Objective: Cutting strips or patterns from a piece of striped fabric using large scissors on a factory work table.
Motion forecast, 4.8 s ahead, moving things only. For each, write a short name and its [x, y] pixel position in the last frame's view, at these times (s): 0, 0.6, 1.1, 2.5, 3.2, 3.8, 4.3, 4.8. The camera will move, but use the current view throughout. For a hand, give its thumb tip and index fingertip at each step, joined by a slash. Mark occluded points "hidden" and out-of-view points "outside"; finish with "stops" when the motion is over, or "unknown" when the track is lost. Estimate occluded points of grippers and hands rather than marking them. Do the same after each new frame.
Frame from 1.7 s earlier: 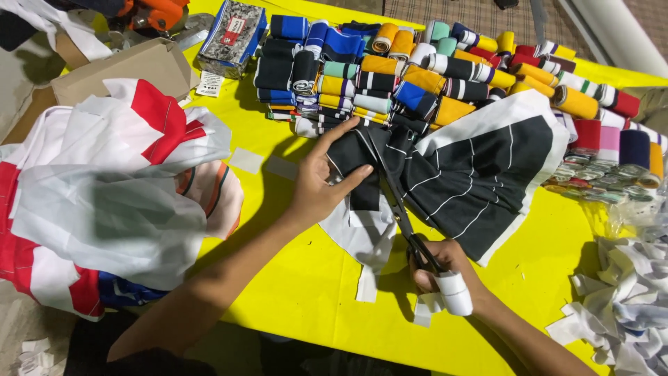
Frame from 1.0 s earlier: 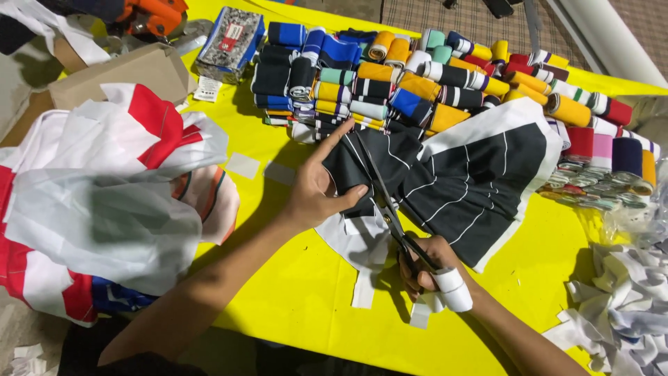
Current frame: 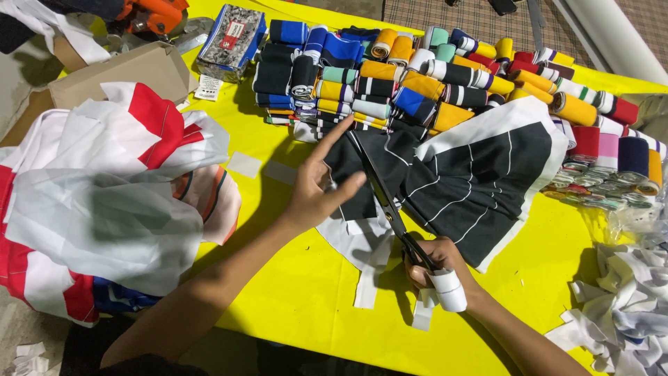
left hand: [362, 178]/[352, 120] [371, 188]/[351, 121] [372, 191]/[353, 120] [373, 193]/[349, 120] [380, 200]/[349, 116] [379, 201]/[347, 115] [371, 183]/[350, 123] [373, 183]/[337, 102]
right hand: [409, 268]/[409, 277] [419, 278]/[409, 279] [409, 273]/[410, 281] [418, 275]/[407, 278] [414, 277]/[409, 284] [405, 272]/[411, 286] [407, 260]/[418, 281] [425, 282]/[411, 287]

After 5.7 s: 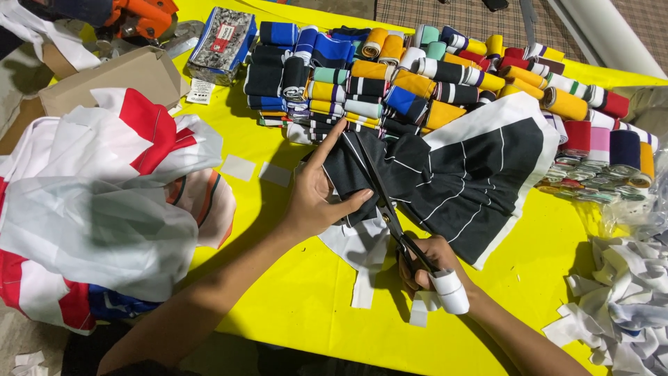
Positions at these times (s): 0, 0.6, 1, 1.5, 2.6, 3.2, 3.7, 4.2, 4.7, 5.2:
large black scissors with white-wrapped handle: [394, 225] [393, 224] [394, 224] [392, 222] [394, 222] [426, 223] [422, 226] stops
black fabric with white stripes and border: [436, 179] [436, 179] [436, 180] [436, 179] [429, 180] [450, 176] [443, 176] stops
left hand: [372, 196]/[343, 117] [377, 202]/[342, 118] [357, 179]/[327, 111] [367, 186]/[338, 110] [371, 194]/[339, 117] [404, 196]/[375, 121] [402, 203]/[371, 123] [400, 201]/[365, 123] [400, 204]/[365, 125] [407, 210]/[370, 128]
right hand: [411, 281]/[405, 285] [402, 272]/[407, 286] [402, 263]/[409, 281] [404, 275]/[409, 285] [418, 280]/[403, 280] [448, 277]/[438, 278] [449, 277]/[439, 276] [445, 280]/[434, 278] [436, 275]/[433, 275] [436, 275]/[433, 278]

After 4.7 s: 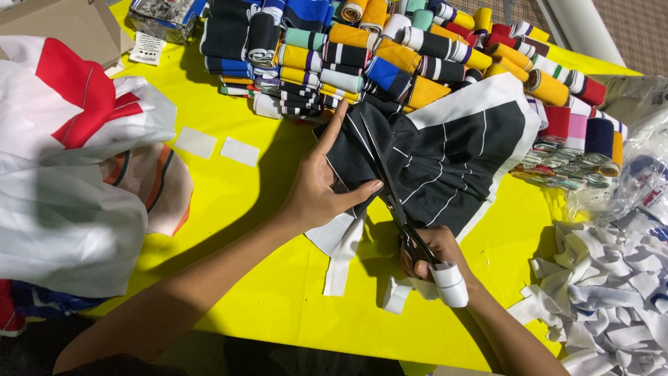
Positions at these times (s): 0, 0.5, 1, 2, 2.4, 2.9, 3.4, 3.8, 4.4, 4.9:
left hand: [377, 189]/[342, 100] [385, 197]/[348, 104] [381, 187]/[347, 102] [378, 183]/[352, 105] [378, 183]/[350, 105] [376, 182]/[348, 104] [360, 158]/[341, 97] [363, 155]/[340, 93] [374, 176]/[350, 100] [370, 174]/[348, 98]
right hand: [412, 264]/[407, 263] [412, 265]/[408, 265] [414, 265]/[407, 264] [413, 268]/[406, 266] [408, 261]/[406, 264] [400, 257]/[409, 266] [401, 248]/[411, 265] [405, 254]/[412, 265] [418, 264]/[407, 263] [405, 258]/[409, 265]

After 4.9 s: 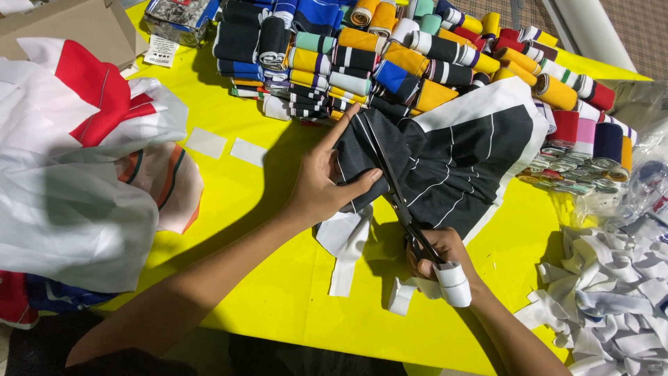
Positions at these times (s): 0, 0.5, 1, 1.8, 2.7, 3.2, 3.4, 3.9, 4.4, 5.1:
left hand: [378, 175]/[357, 100] [381, 181]/[355, 98] [371, 167]/[349, 96] [364, 161]/[348, 101] [378, 177]/[357, 100] [377, 178]/[359, 101] [368, 160]/[352, 98] [372, 168]/[346, 96] [375, 175]/[358, 103] [373, 176]/[355, 101]

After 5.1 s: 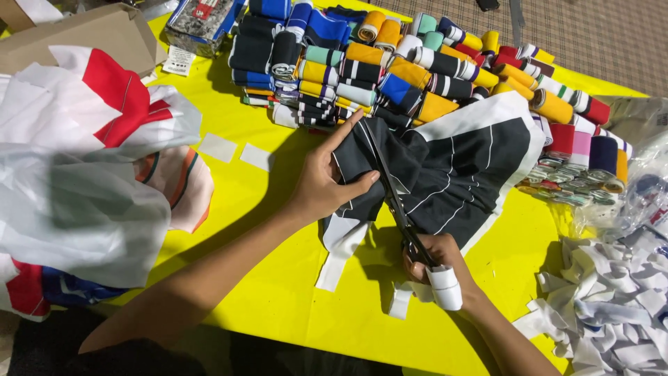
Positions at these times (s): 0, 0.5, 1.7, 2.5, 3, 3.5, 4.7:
large black scissors with white-wrapped handle: [401, 219] [401, 219] [388, 198] [385, 213] [389, 211] [387, 216] [383, 217]
black fabric with white stripes and border: [432, 178] [435, 174] [447, 172] [430, 172] stops
left hand: [376, 182]/[360, 111] [383, 181]/[366, 112] [366, 153]/[350, 96] [357, 166]/[338, 112] [348, 160]/[335, 120] [354, 167]/[339, 106] [357, 170]/[331, 93]
right hand: [404, 258]/[413, 273] [410, 263]/[409, 273] [397, 241]/[414, 262] [395, 250]/[403, 268] [399, 248]/[405, 267] [398, 255]/[402, 271] [398, 263]/[394, 274]

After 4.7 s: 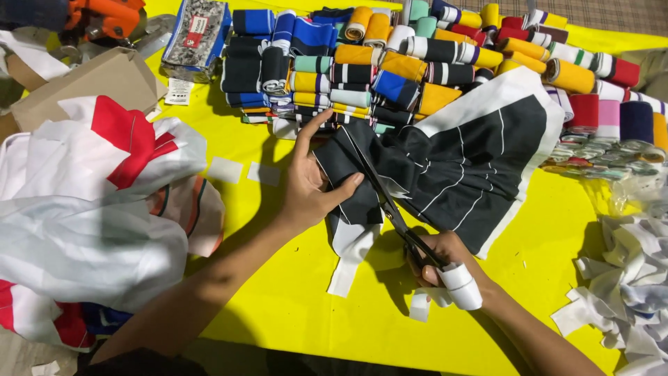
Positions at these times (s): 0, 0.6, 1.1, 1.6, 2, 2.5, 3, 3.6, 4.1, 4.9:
large black scissors with white-wrapped handle: [397, 220] [399, 220] [397, 219] [398, 218] [395, 212] [382, 179] [387, 185] [385, 186] [386, 187] [390, 193]
left hand: [361, 178]/[325, 105] [365, 182]/[331, 109] [370, 186]/[334, 114] [371, 191]/[334, 115] [372, 180]/[334, 112] [347, 134]/[315, 82] [361, 147]/[325, 87] [365, 154]/[325, 89] [358, 149]/[324, 90] [356, 143]/[323, 89]
right hand: [416, 267]/[416, 277] [417, 268]/[416, 278] [412, 261]/[418, 276] [410, 258]/[423, 274] [403, 250]/[415, 268] [391, 217]/[404, 237] [397, 219]/[405, 241] [395, 222]/[404, 242] [396, 223]/[406, 243] [398, 228]/[409, 247]

